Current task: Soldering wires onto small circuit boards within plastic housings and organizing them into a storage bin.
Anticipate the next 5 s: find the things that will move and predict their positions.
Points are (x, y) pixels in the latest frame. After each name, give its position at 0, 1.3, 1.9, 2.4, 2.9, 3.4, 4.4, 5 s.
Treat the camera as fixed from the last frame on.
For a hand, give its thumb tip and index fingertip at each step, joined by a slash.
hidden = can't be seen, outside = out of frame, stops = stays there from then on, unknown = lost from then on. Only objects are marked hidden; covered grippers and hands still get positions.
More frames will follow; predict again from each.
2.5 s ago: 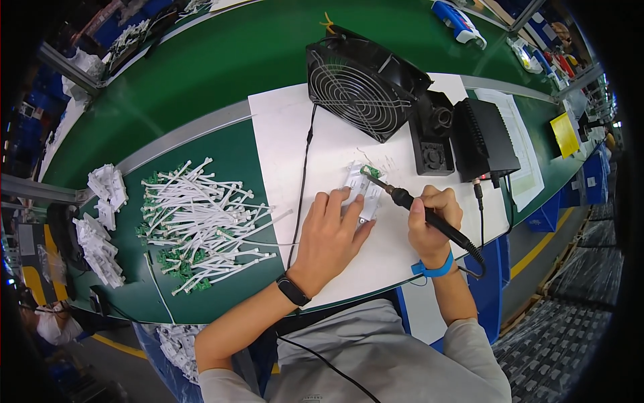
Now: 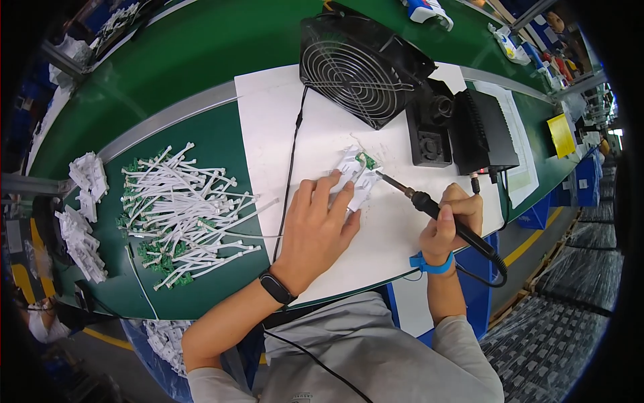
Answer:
black soldering iron: (443, 215) (466, 131) stops
white plastic housing with green circuit board: hidden (362, 174) (320, 147) (216, 110) (220, 117) stops
white plastic housing: hidden hidden hidden hidden hidden (85, 241) (67, 271) (79, 281)
right hand: (443, 203)/(445, 208) (430, 172)/(434, 160) (399, 190)/(394, 187) (393, 196)/(387, 195) (370, 233)/(364, 230) (148, 306)/(141, 298) (134, 257)/(133, 249) (74, 261)/(80, 253)

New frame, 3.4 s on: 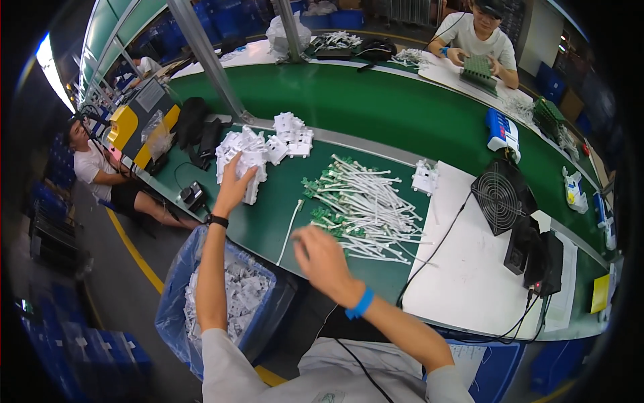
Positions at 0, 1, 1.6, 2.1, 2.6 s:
white plastic housing: (249, 166) (242, 166) (260, 182) (344, 222) (370, 237)
left hand: (254, 170)/(238, 152) (210, 156)/(242, 141) (233, 163)/(264, 156) (337, 177)/(359, 199) (372, 201)/(380, 210)
right hand: (296, 247)/(297, 238) (289, 211)/(296, 205) (306, 169)/(310, 170) (364, 208)/(365, 203) (388, 222)/(394, 220)

